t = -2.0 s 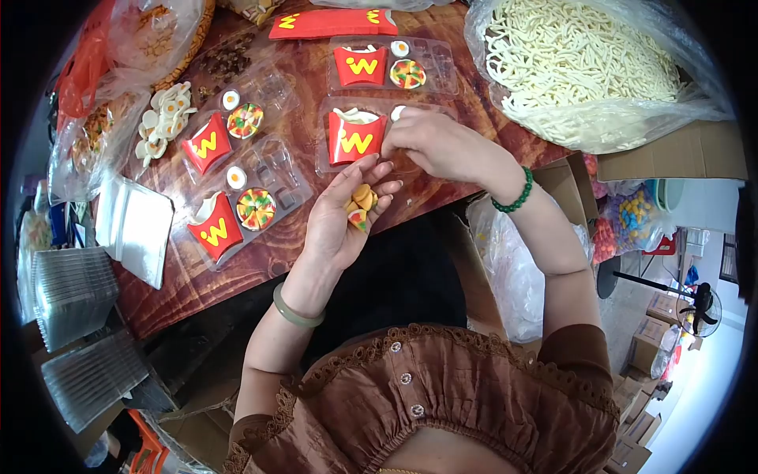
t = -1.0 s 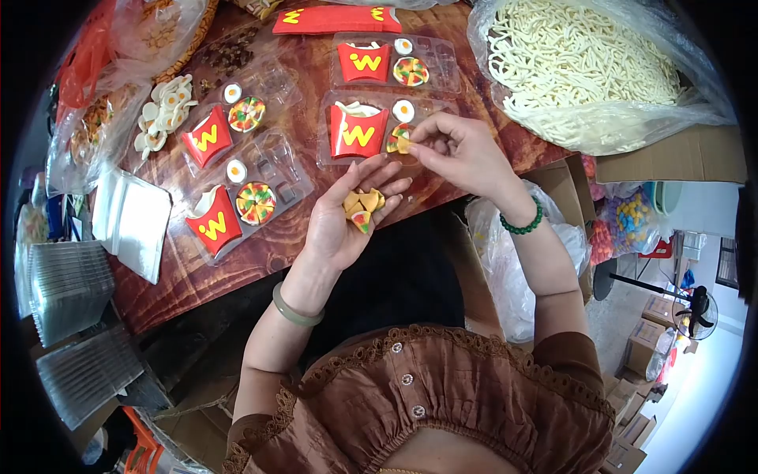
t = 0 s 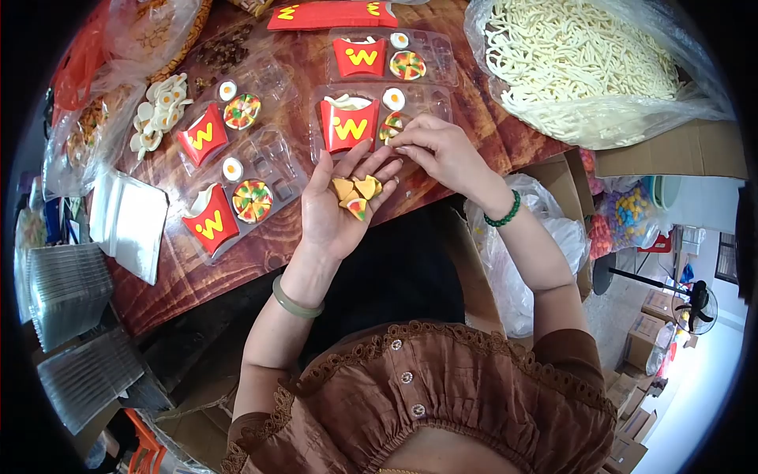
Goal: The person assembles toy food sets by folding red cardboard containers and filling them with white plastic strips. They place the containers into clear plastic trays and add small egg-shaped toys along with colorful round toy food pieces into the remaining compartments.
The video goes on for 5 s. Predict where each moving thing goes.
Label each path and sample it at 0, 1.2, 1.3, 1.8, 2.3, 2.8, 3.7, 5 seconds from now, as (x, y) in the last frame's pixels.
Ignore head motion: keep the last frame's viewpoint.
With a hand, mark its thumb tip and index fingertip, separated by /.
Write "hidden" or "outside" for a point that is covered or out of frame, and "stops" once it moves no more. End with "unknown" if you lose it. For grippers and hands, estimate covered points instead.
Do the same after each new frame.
handful of toy pizza slices: (356, 194) (386, 201) (376, 208) (371, 203) (370, 204) (366, 193) (389, 195) (380, 202)
toy pizza slice: hidden (407, 149) (417, 137) (410, 146) (412, 146) (401, 144) hidden hidden
left hand: (323, 149)/(372, 141) (398, 163)/(404, 152) (389, 169)/(394, 153) (380, 167)/(383, 150) (381, 168)/(384, 150) (354, 151)/(383, 145) (394, 161)/(401, 146) (390, 155)/(398, 143)
right hand: (403, 147)/(396, 138) (425, 152)/(417, 137) (432, 133)/(422, 128) (416, 139)/(404, 136) (420, 139)/(408, 136) (406, 131)/(405, 124) (416, 155)/(414, 145) (416, 143)/(415, 137)

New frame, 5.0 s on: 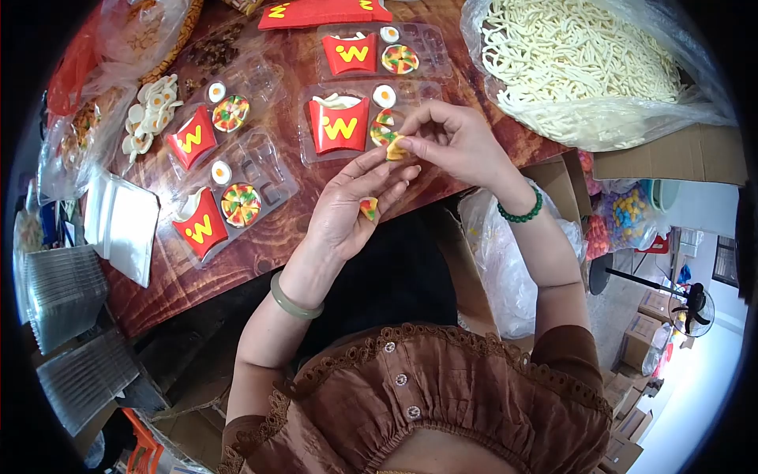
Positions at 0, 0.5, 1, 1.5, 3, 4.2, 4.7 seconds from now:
toy pizza slice: (396, 148) (399, 124) (395, 125) (407, 129) hidden hidden hidden
left hand: (378, 159)/(387, 146) (375, 159)/(386, 150) (366, 157)/(379, 147) (377, 168)/(407, 164) (57, 135)/(55, 130) unknown
right hand: (405, 147)/(404, 140) (407, 120)/(406, 113) (405, 127)/(391, 114) (424, 178)/(420, 169) (394, 143)/(391, 135) (412, 122)/(408, 111) (276, 85)/(266, 74)

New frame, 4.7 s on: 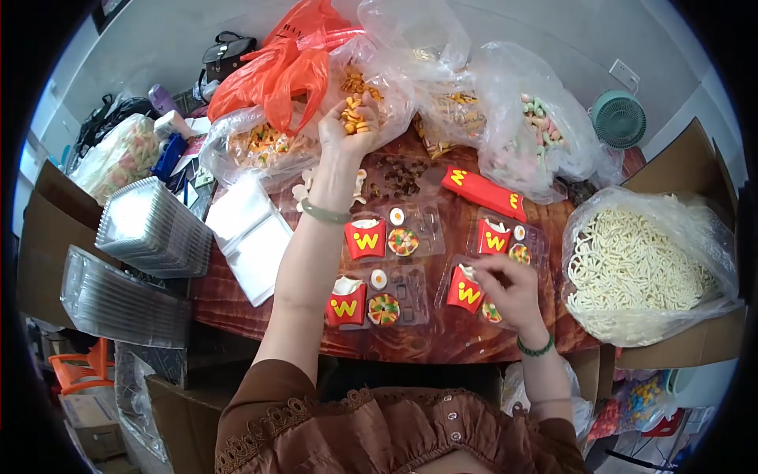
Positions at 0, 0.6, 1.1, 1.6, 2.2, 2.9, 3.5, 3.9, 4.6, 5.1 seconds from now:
handful of orange toy burgers: (353, 116) (384, 260) (375, 270) (375, 277) (360, 299) (368, 320) (440, 303) (510, 254) (496, 268) (409, 240)
small orange toy burger: hidden hidden hidden hidden hidden hidden (474, 296) (536, 233) stops
left hand: (345, 101)/(358, 92) (377, 238)/(387, 227) (372, 251)/(379, 240) (374, 260)/(386, 249) (362, 283)/(370, 272) (366, 302)/(380, 293) (448, 282)/(461, 278) (504, 245)/(510, 242) (508, 251)/(520, 255) (409, 215)/(422, 221)
right hand: (475, 275)/(474, 265) (393, 275)/(395, 265) (409, 211)/(415, 206) (404, 213)/(406, 206) (402, 273)/(400, 266) (402, 273)/(404, 266) (461, 303)/(459, 289) (535, 236)/(540, 230) (533, 272)/(536, 262) (514, 287)/(515, 282)

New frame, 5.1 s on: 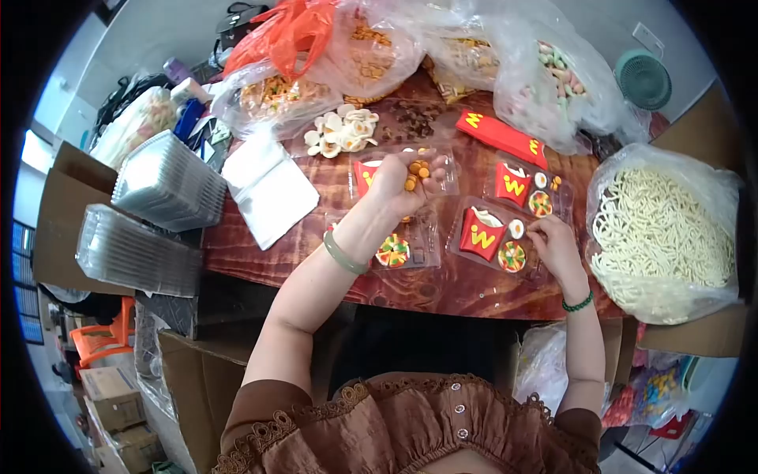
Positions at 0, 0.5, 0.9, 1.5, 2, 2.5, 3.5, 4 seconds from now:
clear bag of toy hot dogs: (462, 62) (462, 62) (462, 62) (470, 60) (471, 62) (480, 59) (473, 67) (473, 67)
left hand: (416, 148)/(430, 154) outside outside/(358, 5) (461, 39)/(468, 37) (472, 51)/(471, 47) (470, 21)/(468, 20) (519, 217)/(522, 216) (518, 220)/(527, 218)
right hand: (533, 234)/(535, 229) (531, 222)/(534, 216) (496, 171)/(498, 168) (482, 42)/(475, 38) (483, 52)/(478, 48) (496, 33)/(494, 33) (533, 230)/(531, 223) (563, 195)/(566, 195)

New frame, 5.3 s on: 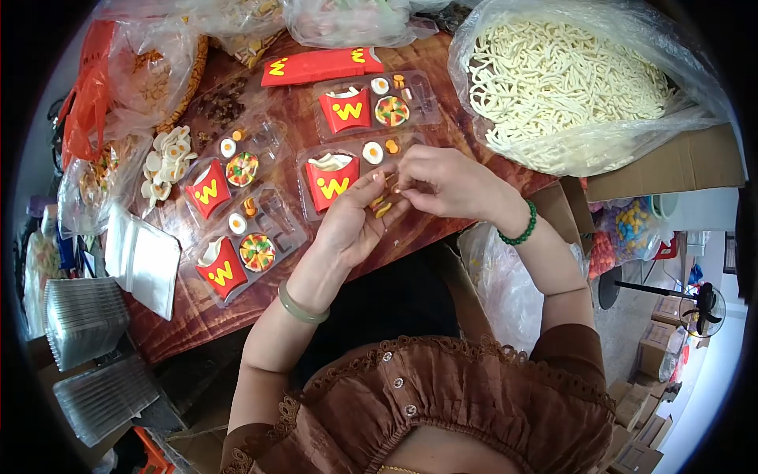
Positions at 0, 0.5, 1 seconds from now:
handful of toy hot dogs: (381, 205) (368, 243) (308, 260)
left hand: (374, 171)/(393, 164) (362, 208)/(381, 202) (313, 226)/(332, 232)
right hand: (411, 195)/(408, 185) (398, 161)/(403, 159) (323, 228)/(317, 224)

